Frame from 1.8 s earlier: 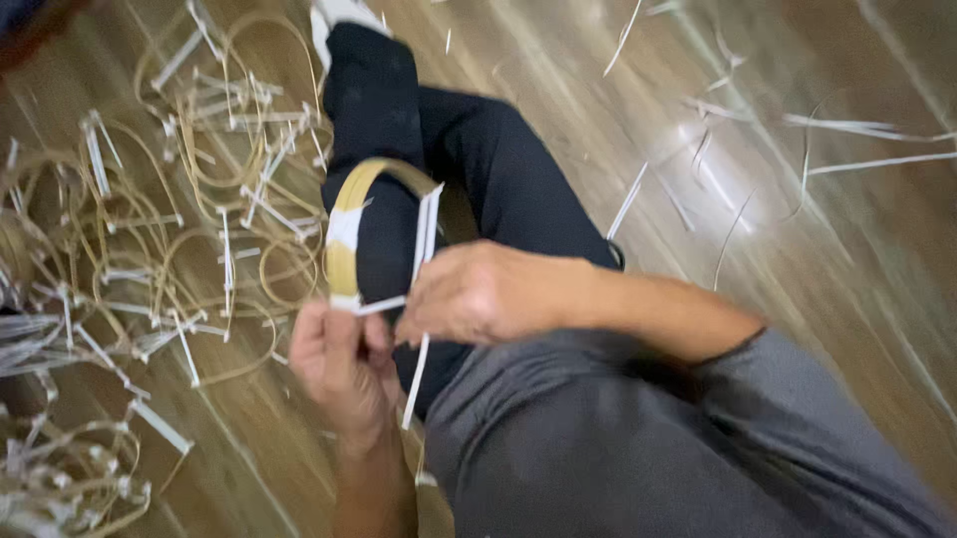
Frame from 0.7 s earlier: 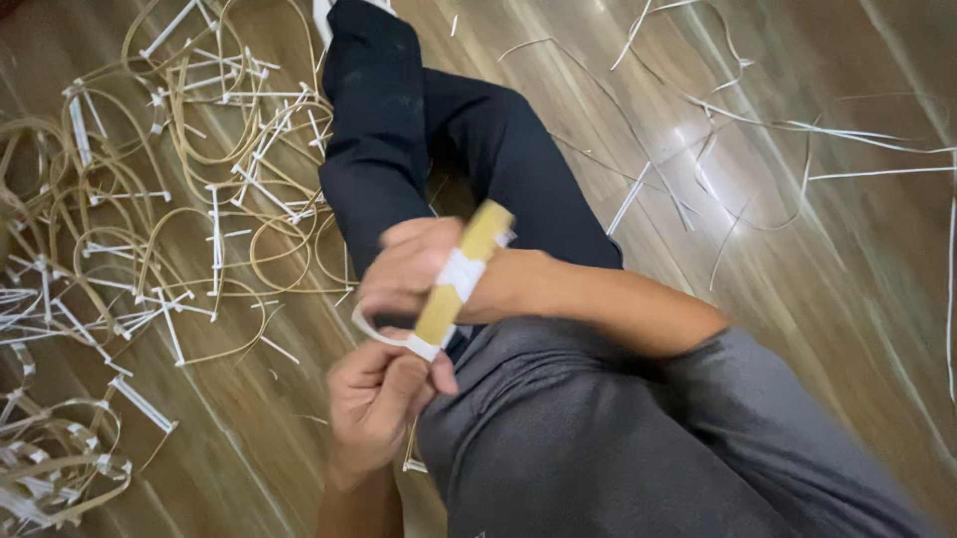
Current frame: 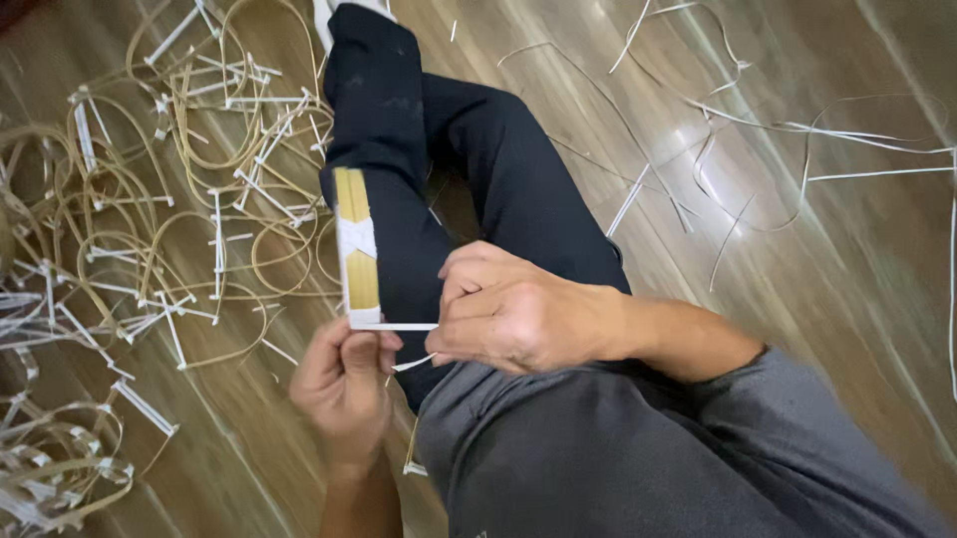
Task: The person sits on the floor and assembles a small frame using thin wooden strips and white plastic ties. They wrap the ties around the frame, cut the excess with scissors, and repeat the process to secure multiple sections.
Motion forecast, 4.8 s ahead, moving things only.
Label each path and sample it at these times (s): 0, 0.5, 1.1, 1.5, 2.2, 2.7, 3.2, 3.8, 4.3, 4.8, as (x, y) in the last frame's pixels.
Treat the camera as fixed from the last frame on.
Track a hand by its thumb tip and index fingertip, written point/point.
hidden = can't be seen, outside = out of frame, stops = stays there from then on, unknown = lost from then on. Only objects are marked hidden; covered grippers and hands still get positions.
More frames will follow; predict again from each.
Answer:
arched wooden strip frame with white crossbars: (359, 254) (409, 286) (375, 408) (397, 399) (392, 378) (382, 370) (377, 368) (372, 373) stops
white plastic tie: (422, 329) (396, 314) (426, 284) (479, 304) (472, 345) (408, 303) (410, 302) (421, 288) (420, 297) (367, 299)
left hand: (363, 332)/(377, 322) (367, 310)/(352, 310) (354, 295)/(358, 280) (407, 296)/(409, 268) (432, 309)/(423, 292) (414, 330)/(410, 322) (421, 322)/(414, 310) (428, 300)/(421, 293) (425, 302)/(426, 300) (413, 265)/(408, 270)
right hand: (443, 367)/(438, 347) (422, 335)/(415, 321) (448, 237)/(423, 215) (427, 290)/(395, 276) (432, 290)/(402, 274) stops

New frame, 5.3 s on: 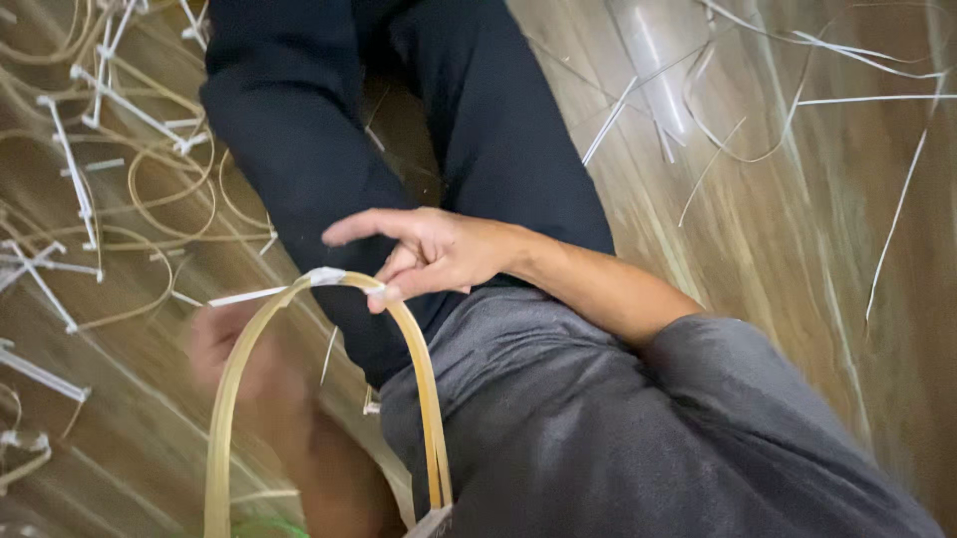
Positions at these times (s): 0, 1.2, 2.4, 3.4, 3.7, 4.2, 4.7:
arched wooden strip frame with white crossbars: (326, 411) (333, 412) (109, 330) (78, 361) (90, 355) (230, 335) (267, 320)
white plastic tie: (247, 296) (352, 328) hidden outside outside outside (179, 415)
black-handled scissors: hidden (601, 175) (601, 175) (618, 130) (623, 118) (338, 358) (274, 388)
left hand: (254, 294)/(242, 294) (327, 330)/(331, 323) (80, 394)/(94, 369) (96, 446)/(91, 447) (77, 470)/(104, 462) (119, 474)/(165, 458) (187, 455)/(228, 428)
right hand: (387, 296)/(334, 236) (372, 314)/(376, 330) (592, 61)/(590, 77) (578, 174)/(592, 172) (616, 124)/(623, 131) (402, 352)/(392, 322) (351, 375)/(312, 333)

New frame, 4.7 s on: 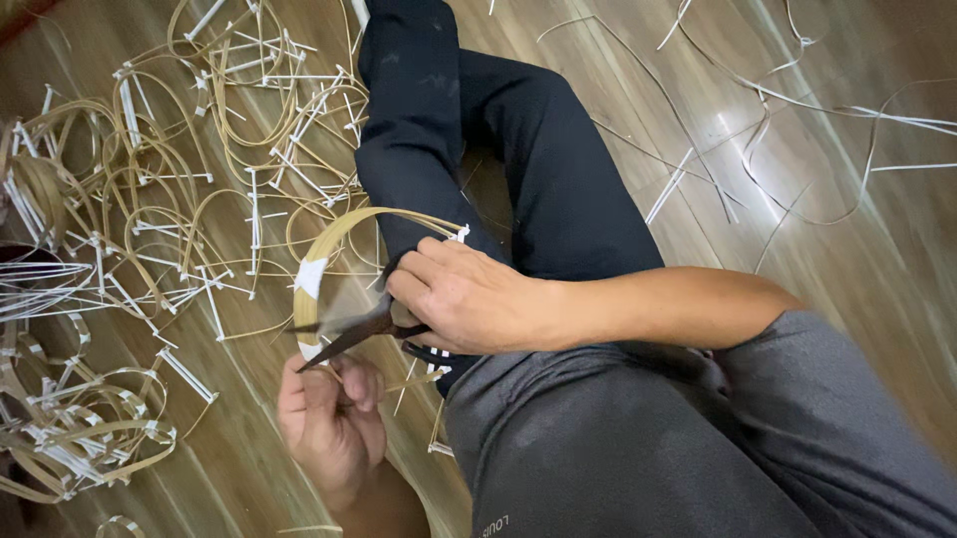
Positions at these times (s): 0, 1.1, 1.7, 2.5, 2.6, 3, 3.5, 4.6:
arched wooden strip frame with white crossbars: (374, 291) (364, 357) (394, 231) (313, 248) (317, 259) (327, 273) (346, 277) (405, 302)
black-handled scissors: (374, 323) (414, 305) (435, 217) (429, 322) (421, 321) (413, 324) (417, 325) (629, 170)
left hand: (307, 372)/(333, 365) (254, 333)/(279, 329) (387, 325)/(381, 307) (287, 345)/(322, 349) (299, 355)/(338, 362) (287, 356)/(311, 357) (314, 354)/(342, 350) (320, 356)/(347, 368)
right hand: (422, 341)/(403, 294) (443, 377)/(432, 330) (410, 313)/(412, 271) (417, 358)/(410, 345) (413, 357)/(411, 344) (409, 368)/(408, 351) (415, 368)/(409, 355) (597, 196)/(608, 188)

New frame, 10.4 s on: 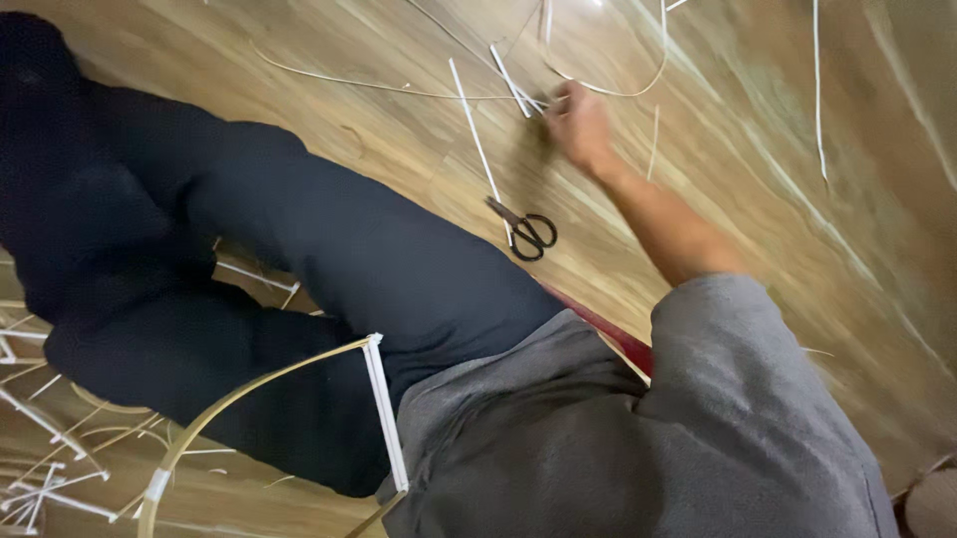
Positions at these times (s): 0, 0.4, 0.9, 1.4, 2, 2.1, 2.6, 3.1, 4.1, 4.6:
arched wooden strip frame with white crossbars: hidden hidden (286, 458) (285, 458) (293, 460) (293, 459) (276, 472) (277, 473) outside outside
white plastic tie: (480, 146) (480, 146) (460, 149) (448, 150) (438, 156) (440, 157) (429, 129) (418, 214) outside outside
right hand: (549, 108)/(558, 92) (467, 139)/(475, 114) (473, 129)/(476, 114) (456, 137)/(459, 113) (440, 145)/(440, 109) (435, 141)/(438, 109) (448, 129)/(447, 129) unknown

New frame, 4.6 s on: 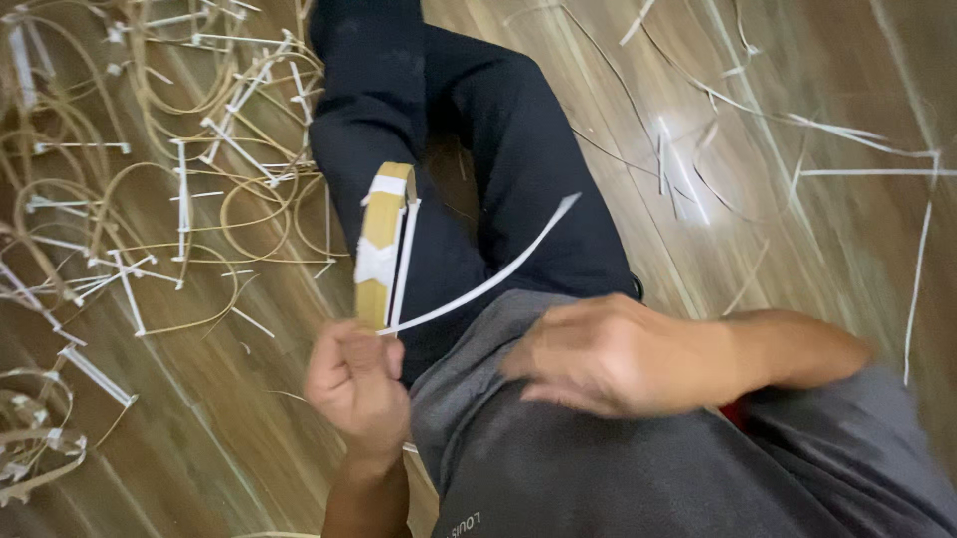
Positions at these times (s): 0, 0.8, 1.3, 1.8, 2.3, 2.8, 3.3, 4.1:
arched wooden strip frame with white crossbars: (384, 254) (381, 246) (341, 237) (360, 260) (363, 247) (355, 268) stops
white plastic tie: (493, 278) (425, 301) (520, 290) (506, 299) (493, 300) (497, 294) (493, 295) (496, 288)
left hand: (357, 333)/(373, 337) (354, 319)/(363, 320) (273, 329)/(320, 328) (269, 355)/(314, 347) (289, 322)/(324, 314) (287, 328)/(310, 326) (297, 354)/(331, 352) (287, 346)/(333, 347)
right hand: (536, 378)/(519, 347) (448, 299)/(430, 263) (402, 354)/(382, 313) (427, 359)/(389, 320) (414, 349)/(389, 332) (423, 356)/(404, 342) (421, 359)/(409, 348) (419, 354)/(414, 344)

